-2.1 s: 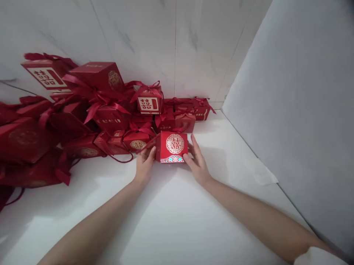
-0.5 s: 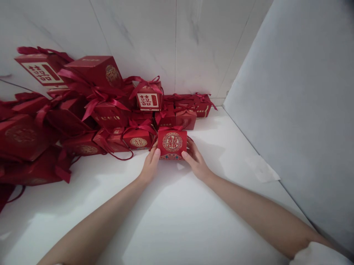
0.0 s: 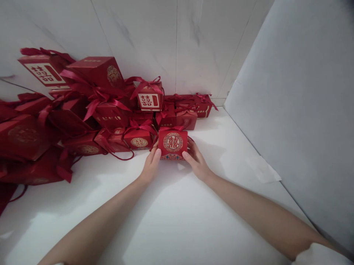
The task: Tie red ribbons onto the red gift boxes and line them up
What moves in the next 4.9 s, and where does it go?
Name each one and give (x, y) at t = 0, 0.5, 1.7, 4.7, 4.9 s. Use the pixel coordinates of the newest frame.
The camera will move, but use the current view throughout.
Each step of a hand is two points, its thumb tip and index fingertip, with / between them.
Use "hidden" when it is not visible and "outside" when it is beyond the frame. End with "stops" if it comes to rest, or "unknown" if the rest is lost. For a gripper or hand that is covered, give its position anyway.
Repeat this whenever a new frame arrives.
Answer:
red gift box with round gold emblem and colorful trim: (173, 144) (175, 144) (166, 132) stops
red gift box with white square double-happiness label: hidden hidden outside (172, 162) (177, 171)
left hand: (158, 149)/(163, 142) (161, 149)/(164, 142) (164, 152)/(161, 151) unknown
right hand: (184, 152)/(184, 137) (185, 152)/(187, 138) (181, 153)/(181, 150) (209, 163)/(188, 141) (216, 148)/(193, 147)

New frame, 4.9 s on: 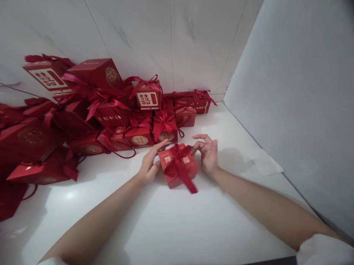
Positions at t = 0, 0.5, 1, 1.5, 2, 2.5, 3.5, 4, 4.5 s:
red gift box with white square double-happiness label: (178, 166) (177, 166) (176, 162) (176, 164) (176, 165) (174, 163) (170, 161) (166, 162) (169, 163)
left hand: (162, 163)/(166, 143) (166, 175)/(167, 158) (159, 165)/(172, 156) (169, 180)/(177, 159) (169, 169)/(178, 160) (166, 163)/(175, 158) (158, 159)/(158, 156) (159, 148)/(152, 154) (168, 154)/(164, 156)
right hand: (214, 141)/(192, 142) (190, 172)/(184, 157) (179, 186)/(172, 196) (182, 198)/(179, 196) (189, 154)/(183, 153) (187, 161)/(181, 146) (182, 163)/(180, 145) (179, 167)/(177, 148) (180, 165)/(175, 147)

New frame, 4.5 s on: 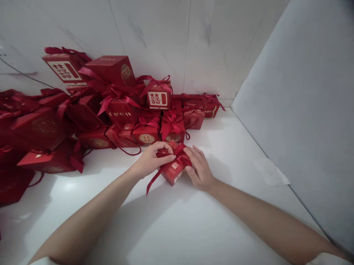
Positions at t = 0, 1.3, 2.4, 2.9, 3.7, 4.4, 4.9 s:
red gift box with white square double-happiness label: (174, 163) (183, 156) (182, 151) (182, 152) (176, 158) (185, 155) (185, 155)
left hand: (176, 154)/(171, 155) (154, 151)/(168, 141) (168, 156)/(169, 141) (168, 156)/(170, 143) unknown
right hand: (186, 166)/(183, 148) (193, 156)/(192, 135) (198, 147)/(189, 137) (198, 147)/(190, 137) (197, 155)/(185, 147) (198, 151)/(193, 134) (198, 151)/(192, 136)

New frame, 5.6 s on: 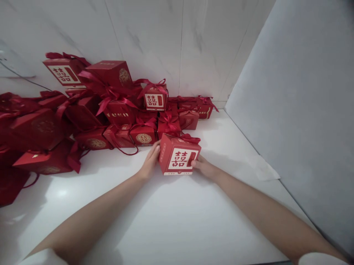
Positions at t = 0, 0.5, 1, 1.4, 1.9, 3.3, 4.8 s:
red gift box with white square double-happiness label: (179, 155) (182, 150) (175, 154) (179, 149) (178, 149) (176, 148) (173, 164)
left hand: (160, 147)/(165, 142) (174, 159)/(167, 138) unknown
right hand: (190, 162)/(179, 149) (189, 147)/(185, 138) (196, 151)/(179, 146) (195, 139)/(178, 149) (192, 139)/(175, 146) (191, 149)/(189, 138) (196, 138)/(190, 152)

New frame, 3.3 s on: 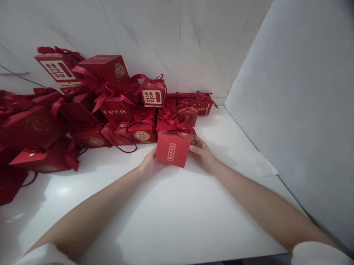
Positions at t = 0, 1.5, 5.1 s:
red gift box with white square double-happiness label: (174, 146) (171, 162) hidden
left hand: (162, 145)/(172, 146) (180, 172)/(166, 145) unknown
right hand: (189, 146)/(187, 135) (194, 135)/(188, 149) (187, 150)/(188, 158)

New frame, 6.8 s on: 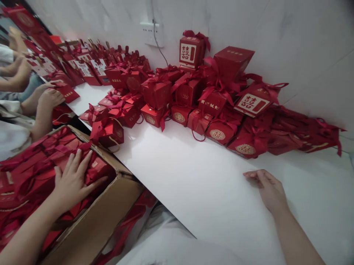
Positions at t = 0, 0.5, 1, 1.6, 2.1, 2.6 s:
red faceted gift box with gold emblem: (157, 93) (157, 93) (157, 93) (157, 93) (155, 85) hidden
left hand: (101, 173)/(91, 153) (93, 165)/(86, 148) (168, 153)/(171, 135) (227, 105)/(206, 77) (167, 86)/(135, 71) unknown
right hand: (258, 172)/(252, 176) (253, 168)/(247, 174) (252, 166)/(246, 169) (248, 164)/(243, 166) stops

